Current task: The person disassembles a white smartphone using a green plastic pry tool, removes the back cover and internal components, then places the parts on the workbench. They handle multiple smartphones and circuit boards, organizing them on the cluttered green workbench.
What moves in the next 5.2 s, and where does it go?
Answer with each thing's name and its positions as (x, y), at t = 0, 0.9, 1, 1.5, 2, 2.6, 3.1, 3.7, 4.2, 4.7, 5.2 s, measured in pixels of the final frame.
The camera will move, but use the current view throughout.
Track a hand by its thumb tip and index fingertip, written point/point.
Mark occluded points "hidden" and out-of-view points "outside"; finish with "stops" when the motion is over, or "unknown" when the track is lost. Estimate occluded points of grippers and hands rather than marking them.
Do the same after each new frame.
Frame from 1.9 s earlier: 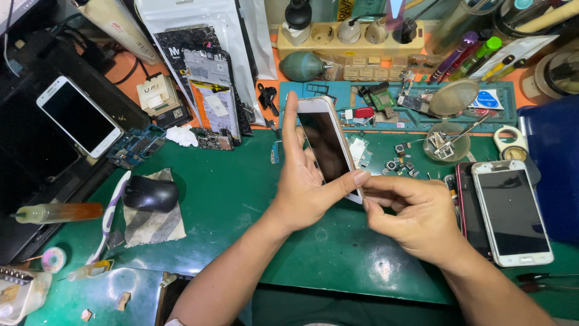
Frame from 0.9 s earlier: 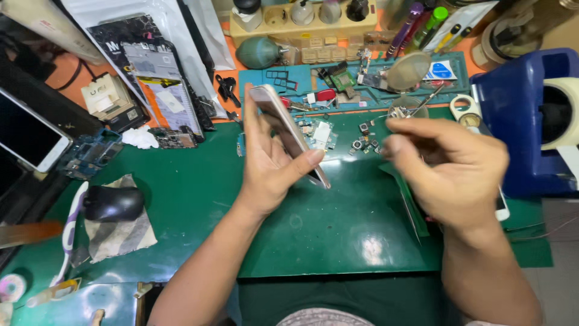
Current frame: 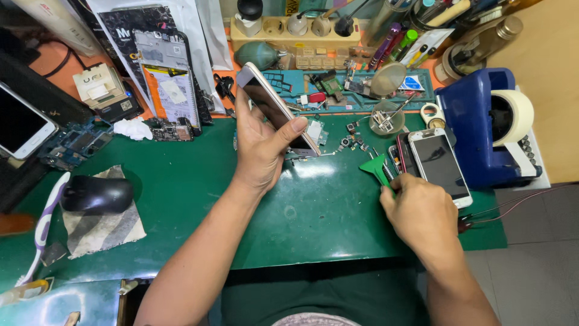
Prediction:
white smartphone: (276, 109) (284, 113) (282, 111) (298, 130) (297, 129) (296, 132) (294, 129) (297, 136) (295, 144) (302, 143) (302, 145)
green plastic pry tool: (384, 179) (386, 186) (387, 175) (409, 166) (385, 183) (377, 187) (378, 186) (374, 191) (353, 197) (361, 193) (356, 192)
left hand: (302, 119)/(254, 80) (309, 125)/(271, 92) (306, 123)/(275, 106) (313, 135)/(300, 126) (309, 134)/(301, 128) (318, 138)/(312, 127) (315, 138)/(295, 120) (328, 146)/(310, 123) (334, 151)/(309, 135) (338, 156)/(303, 132) (332, 158)/(301, 131)
right hand: (384, 191)/(397, 192) (395, 193)/(403, 192) (378, 182)/(397, 180) (361, 151)/(374, 144) (343, 165)/(351, 145) (340, 164)/(347, 146) (338, 162)/(347, 146) (338, 165)/(344, 151) (324, 163)/(331, 152) (333, 164)/(341, 148) (329, 160)/(339, 144)

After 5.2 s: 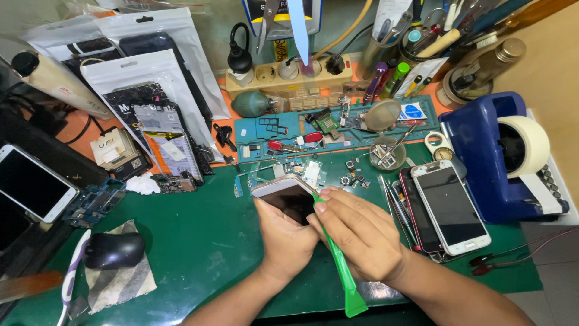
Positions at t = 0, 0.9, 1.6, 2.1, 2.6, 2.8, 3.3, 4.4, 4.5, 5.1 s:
white smartphone: (291, 199) (295, 203) (298, 207) (305, 208) (308, 212) (307, 212) (311, 215) (310, 207) (308, 204) (316, 206)
green plastic pry tool: (340, 257) (357, 250) (362, 247) (401, 254) (395, 259) (388, 259) (384, 260) (370, 261) (367, 255) (395, 224)
left hand: (322, 211)/(289, 185) (334, 217)/(296, 185) (333, 218)/(299, 192) (335, 213)/(287, 193) (327, 221)/(290, 199) (330, 219)/(289, 199) (332, 220)/(297, 204) (325, 214)/(296, 196) (316, 209)/(294, 194) (324, 215)/(303, 183)
right hand: (312, 222)/(317, 210) (320, 220)/(325, 207) (320, 221)/(323, 205) (350, 229)/(350, 213) (348, 238)/(344, 229) (339, 242)/(340, 230) (334, 240)/(333, 228) (334, 233)/(330, 219) (333, 222)/(330, 210) (345, 210)/(343, 203)

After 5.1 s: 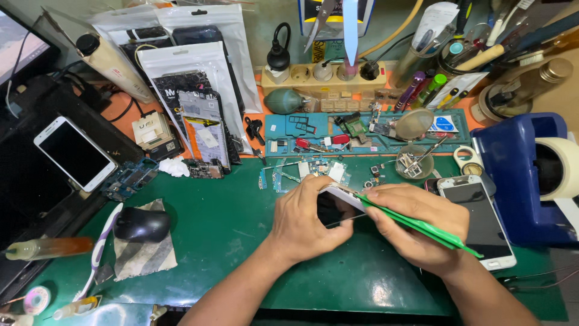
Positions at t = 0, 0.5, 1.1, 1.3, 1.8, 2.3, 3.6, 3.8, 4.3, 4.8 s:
white smartphone: (340, 204) (339, 199) (326, 172) (298, 178) (304, 183) (293, 182) (294, 188) (291, 181) (322, 198) (329, 199)
green plastic pry tool: (421, 226) (432, 187) (417, 224) (417, 226) (379, 257) (384, 255) (384, 251) (386, 243) (415, 251) (396, 253)
left hand: (347, 214)/(329, 180) (341, 220)/(337, 168) (325, 194)/(308, 146) (299, 176)/(290, 173) (297, 176)/(303, 184) (298, 178)/(283, 176) (316, 188)/(279, 184) (315, 180)/(280, 149) (342, 211)/(307, 178) (337, 197)/(325, 176)
right hand: (371, 209)/(370, 202) (400, 191)/(379, 186) (372, 191)/(368, 177) (378, 211)/(354, 184) (352, 229)/(356, 219) (361, 237)/(352, 232) (349, 231)/(344, 219) (347, 228)/(342, 219) (374, 228)/(374, 214) (357, 228)/(372, 214)

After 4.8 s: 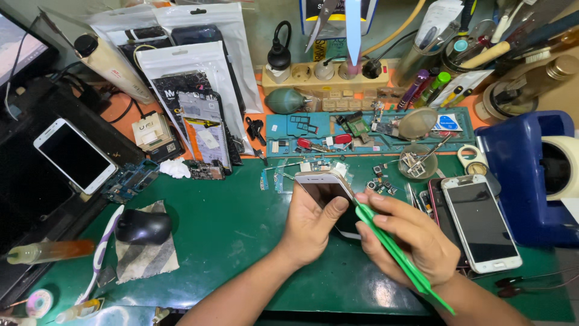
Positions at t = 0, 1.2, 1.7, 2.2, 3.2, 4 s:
white smartphone: (333, 201) (299, 182) (292, 191) (301, 192) (298, 189) (317, 191)
green plastic pry tool: (403, 258) (355, 239) (345, 248) (385, 236) (317, 240) (317, 240)
phone back cover: hidden hidden hidden hidden (300, 188) (320, 190)
left hand: (341, 200)/(329, 178) (297, 171)/(281, 153) (326, 190)/(292, 177) (326, 189)/(288, 153) (298, 183)/(292, 140) (318, 186)/(305, 145)
right hand: (362, 232)/(378, 218) (342, 215)/(346, 207) (330, 216)/(334, 207) (339, 218)/(342, 210) (343, 228)/(343, 209) (344, 237)/(337, 210)

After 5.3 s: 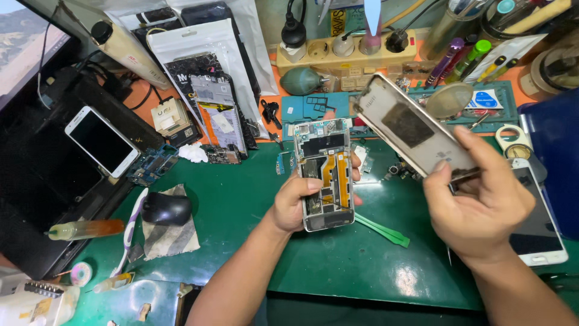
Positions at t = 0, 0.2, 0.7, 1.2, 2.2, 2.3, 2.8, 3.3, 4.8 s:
white smartphone: (325, 175) (315, 179) (312, 180) (323, 182) (354, 197) (355, 197) (356, 199) (358, 199) (370, 223)
green plastic pry tool: (378, 228) (378, 228) (377, 224) (376, 220) (453, 193) (448, 193) (441, 170) (466, 200) (455, 154)
phone back cover: (418, 131) (394, 159) (334, 241) (338, 257) stops
teal phone motherboard: (323, 138) (312, 143) (309, 145) (323, 146) (360, 165) (361, 164) (364, 168) (364, 168) (389, 199)
left hand: (321, 185)/(345, 139) (292, 178)/(325, 120) (264, 174)/(345, 161) (275, 168)/(354, 163) (343, 181)/(375, 196) (343, 180)/(376, 191) (348, 182)/(377, 185) (345, 181)/(379, 188) (369, 202)/(394, 220)
right hand: (446, 161)/(467, 131) (421, 178)/(425, 145) (352, 236)/(356, 221) (375, 229)/(386, 219) (407, 192)/(414, 182) (403, 192)/(408, 182) (408, 181)/(406, 174) (417, 187)/(427, 183) (430, 172)/(435, 158)

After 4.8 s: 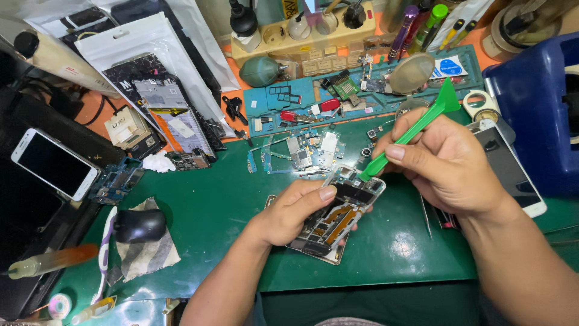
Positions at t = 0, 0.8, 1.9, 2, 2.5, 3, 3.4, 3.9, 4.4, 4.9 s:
white smartphone: (338, 213) (333, 205) (321, 191) (322, 191) (324, 192) (321, 196) (320, 199) (315, 193) (315, 196) (297, 234)
green plastic pry tool: (412, 131) (398, 198) (452, 146) (443, 153) (407, 177) (409, 144) (412, 140) (389, 217) (370, 222) (394, 228)
teal phone motherboard: (355, 186) (346, 173) (323, 155) (323, 156) (323, 155) (318, 159) (320, 168) (318, 195) (317, 195) (331, 206)
left hand: (334, 192)/(364, 205) (310, 170)/(355, 193) (290, 156)/(348, 163) (288, 157)/(347, 162) (294, 160)/(346, 161) (280, 158)/(352, 174) (283, 156)/(352, 172) (303, 173)/(344, 168) (282, 160)/(336, 157) (311, 206)/(324, 200)
right hand: (392, 152)/(396, 137) (355, 184)/(365, 157) (447, 135)/(405, 136) (411, 147)/(399, 142) (367, 162)/(368, 150) (385, 149)/(374, 132) (390, 148)/(376, 138) (354, 200)/(343, 174) (325, 213)/(334, 174) (334, 230)/(356, 184)

